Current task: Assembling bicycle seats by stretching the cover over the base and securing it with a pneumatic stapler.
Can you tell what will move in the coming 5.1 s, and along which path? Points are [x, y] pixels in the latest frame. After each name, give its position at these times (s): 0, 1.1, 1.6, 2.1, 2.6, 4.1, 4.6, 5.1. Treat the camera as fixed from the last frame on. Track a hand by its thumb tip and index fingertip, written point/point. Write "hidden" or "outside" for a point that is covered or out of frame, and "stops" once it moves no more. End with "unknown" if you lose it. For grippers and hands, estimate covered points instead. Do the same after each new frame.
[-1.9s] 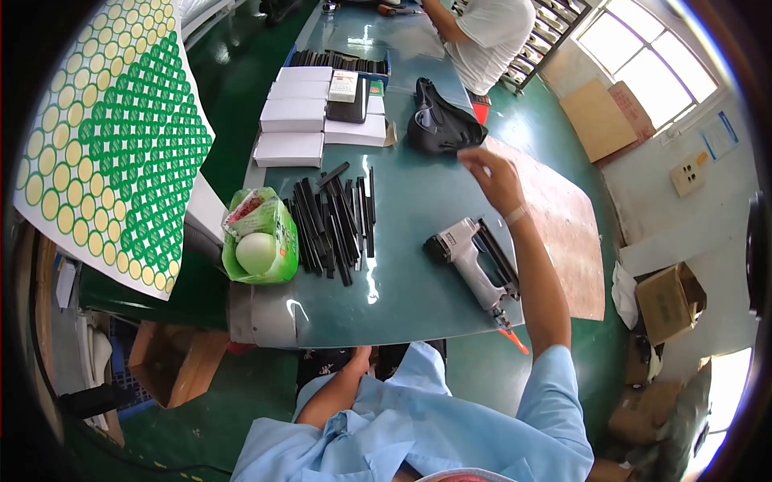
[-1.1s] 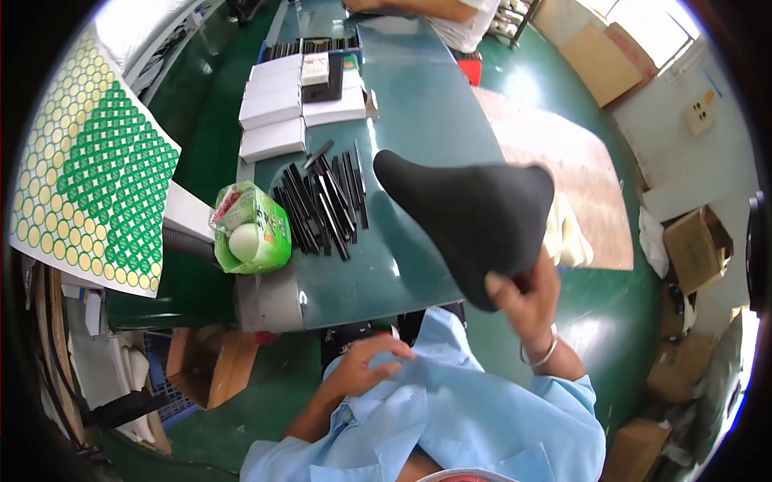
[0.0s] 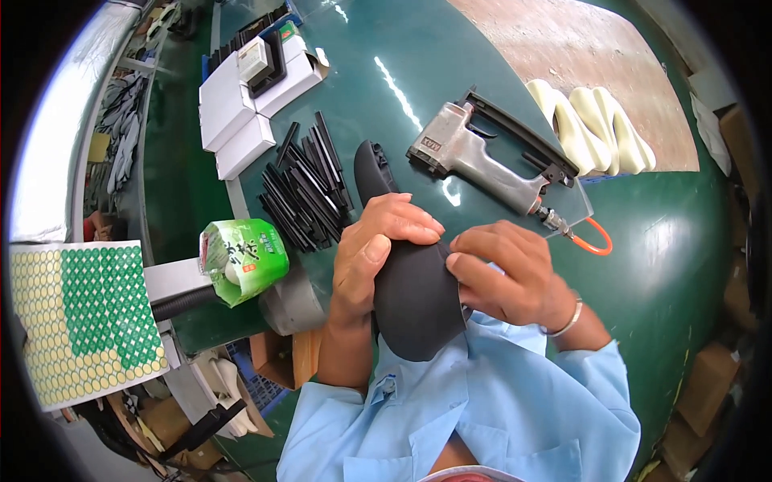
black bicycle seat: [408, 268] [416, 257] [414, 272] [411, 275] [426, 280] [354, 330] [371, 281] [395, 278]
left hand: [381, 246]/[427, 239] [434, 305]/[447, 288] [443, 302]/[443, 288] [436, 323]/[434, 301] [460, 358]/[442, 316] [220, 168]/[324, 185] [318, 254]/[358, 225] [370, 242]/[380, 207]
right hand: [456, 283]/[454, 261] [451, 282]/[454, 265] [455, 306]/[452, 322] [457, 322]/[456, 332] [462, 296]/[461, 310] [393, 462]/[362, 357] [404, 252]/[372, 228] [416, 264]/[402, 238]

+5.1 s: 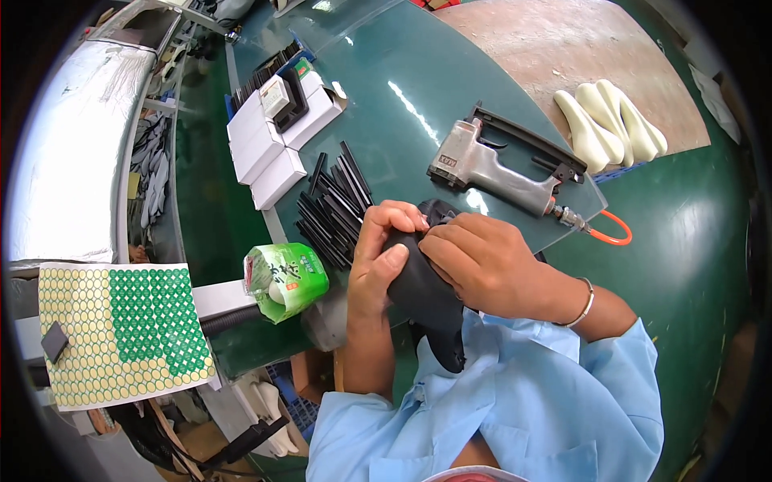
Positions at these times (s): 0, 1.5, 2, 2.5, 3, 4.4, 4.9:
black bicycle seat: [425, 284] [471, 293] [466, 276] [468, 275] [461, 270] [470, 250] [411, 265]
left hand: [400, 253]/[406, 222] [454, 263]/[449, 258] [464, 280]/[452, 277] [464, 286]/[447, 284] [461, 292]/[444, 290] [469, 242]/[447, 257] [363, 343]/[386, 334]
right hand: [443, 271]/[428, 248] [487, 266]/[478, 290] [489, 291]/[469, 299] [494, 283]/[473, 254] [475, 297]/[472, 305] [474, 300]/[490, 267] [442, 328]/[438, 309]

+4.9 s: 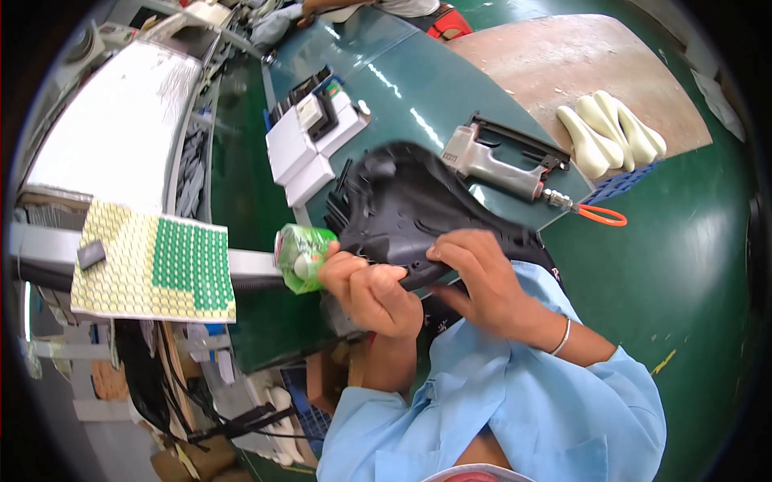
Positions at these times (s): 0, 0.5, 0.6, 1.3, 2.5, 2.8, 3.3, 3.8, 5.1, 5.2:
black bicycle seat: [413, 217] [391, 205] [380, 207] [401, 281] [405, 296] [398, 300] [395, 298] [400, 292] [411, 279] [414, 279]
grey pneumatic stapler: [501, 160] [501, 160] [501, 160] [484, 159] [535, 226] [557, 247] [532, 235] [556, 247] [522, 288] [516, 290]
left hand: [371, 272]/[391, 276] [370, 244]/[371, 221] [365, 245]/[368, 224] [388, 316]/[375, 295] [393, 324]/[382, 306] [375, 318]/[370, 301] [380, 322]/[374, 301] [380, 312]/[372, 302] [402, 293]/[392, 280] [406, 295]/[395, 280]
right hand: [443, 287]/[435, 253] [468, 225]/[451, 209] [468, 242]/[463, 208] [492, 201]/[490, 172] [538, 267]/[540, 266] [557, 287]/[554, 269] [542, 266]/[529, 246] [555, 295]/[561, 295] [521, 336]/[519, 312] [516, 341]/[531, 329]

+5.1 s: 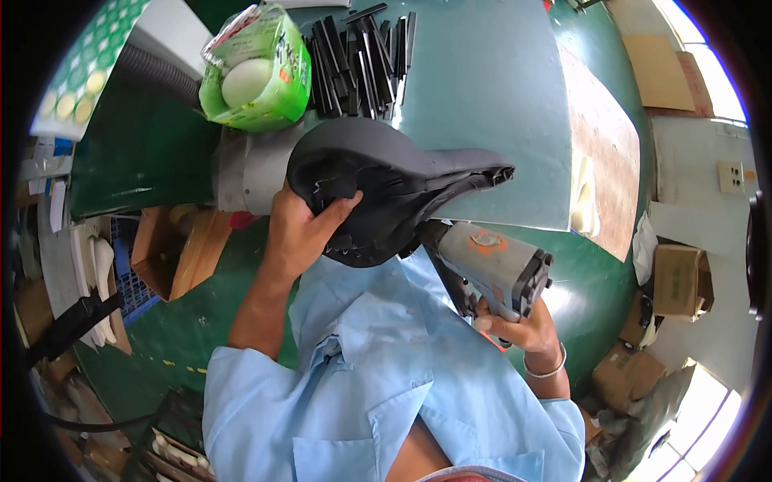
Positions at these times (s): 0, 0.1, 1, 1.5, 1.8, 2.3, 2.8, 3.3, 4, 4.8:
black bicycle seat: [380, 187] [381, 188] [491, 146] [473, 138] [467, 130] [479, 122] stops
grey pneumatic stapler: [489, 271] [478, 268] [524, 261] [509, 270] [509, 267] [609, 259] [608, 246] [587, 230] [616, 256] [674, 304]
left hand: [352, 196]/[345, 171] [354, 201]/[345, 172] [483, 153]/[482, 104] [466, 147]/[449, 105] [459, 140]/[431, 104] [534, 256]/[547, 191] [512, 236]/[505, 210] [356, 67]/[359, 67] [552, 224]/[551, 196] [642, 255]/[634, 221]
right hand: [478, 324]/[480, 296] [469, 326]/[482, 318] [502, 306]/[509, 289] [480, 314]/[493, 292] [480, 309]/[491, 304] [578, 293]/[574, 236] [587, 267]/[593, 234] [566, 243]/[568, 218] [584, 310]/[578, 237] [623, 343]/[617, 273]

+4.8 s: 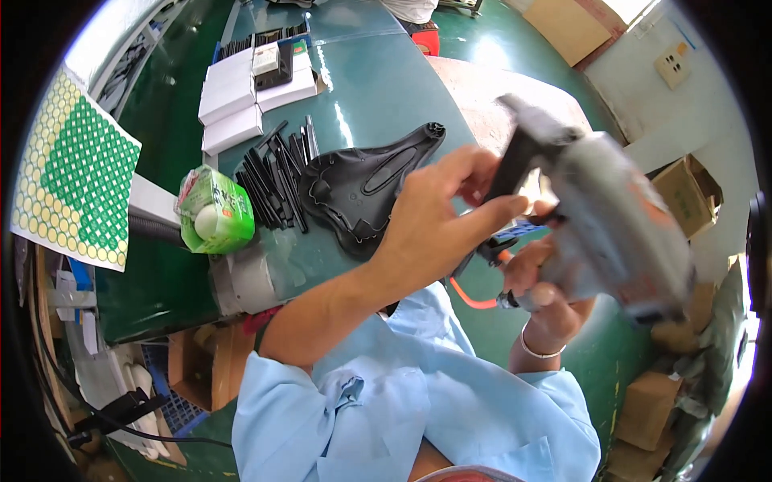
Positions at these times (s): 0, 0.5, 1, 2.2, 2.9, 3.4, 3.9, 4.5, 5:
black bicycle seat: [359, 187] [359, 187] [368, 194] [420, 202] [379, 207] [369, 210] [365, 215] [405, 212] [416, 181]
grey pneumatic stapler: [591, 223] [553, 221] [453, 239] [476, 288] [477, 294] [464, 287] [441, 292] [465, 302] [497, 284]
left hand: [516, 206]/[497, 184] [394, 157]/[367, 126] [328, 173]/[310, 158] [412, 185]/[421, 159] [347, 217]/[334, 198] [353, 250]/[322, 234] [347, 257]/[318, 242] [385, 198]/[379, 196] [409, 190]/[407, 175]
right hand: [536, 292]/[522, 236] [493, 265]/[502, 203] [439, 292]/[450, 275] [467, 331]/[473, 309] [468, 338]/[468, 320] [452, 331]/[446, 306] [434, 342]/[439, 336] [465, 345]/[465, 323] [483, 320]/[489, 311]

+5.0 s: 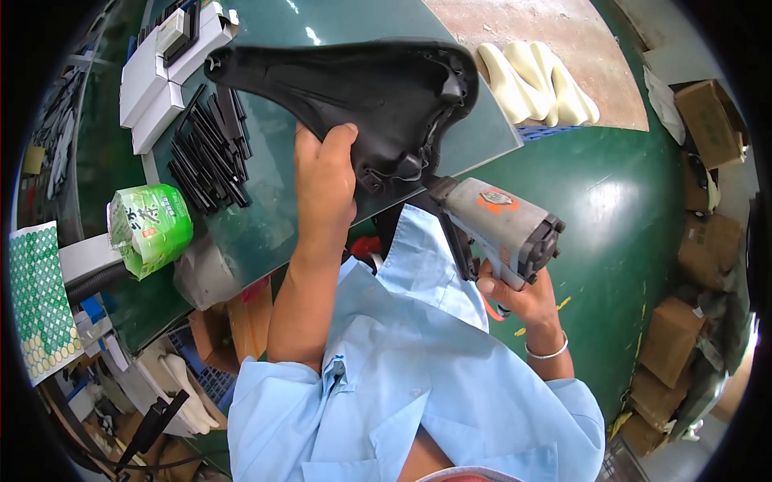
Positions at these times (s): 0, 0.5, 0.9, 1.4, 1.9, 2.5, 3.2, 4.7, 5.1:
black bicycle seat: [368, 102] [334, 125] [316, 139] [313, 149] [322, 156] [345, 221] [327, 162] [321, 166] [331, 177]
grey pneumatic stapler: [497, 231] [468, 232] [465, 232] [472, 242] [451, 240] [470, 226] [465, 232] [500, 209] [481, 208]
left hand: [347, 123]/[345, 102] [328, 154]/[312, 126] [326, 175]/[298, 155] [316, 183]/[293, 159] [322, 189]/[289, 171] [343, 280]/[275, 166] [320, 216]/[285, 174] [312, 229]/[284, 172] [316, 232]/[290, 175]
right hand: [477, 284]/[487, 268] [458, 289]/[449, 254] [465, 286]/[441, 256] [473, 300]/[448, 265] [451, 295]/[436, 264] [452, 280]/[460, 275] [443, 288]/[456, 258] [510, 274]/[514, 252] [480, 271]/[497, 256]

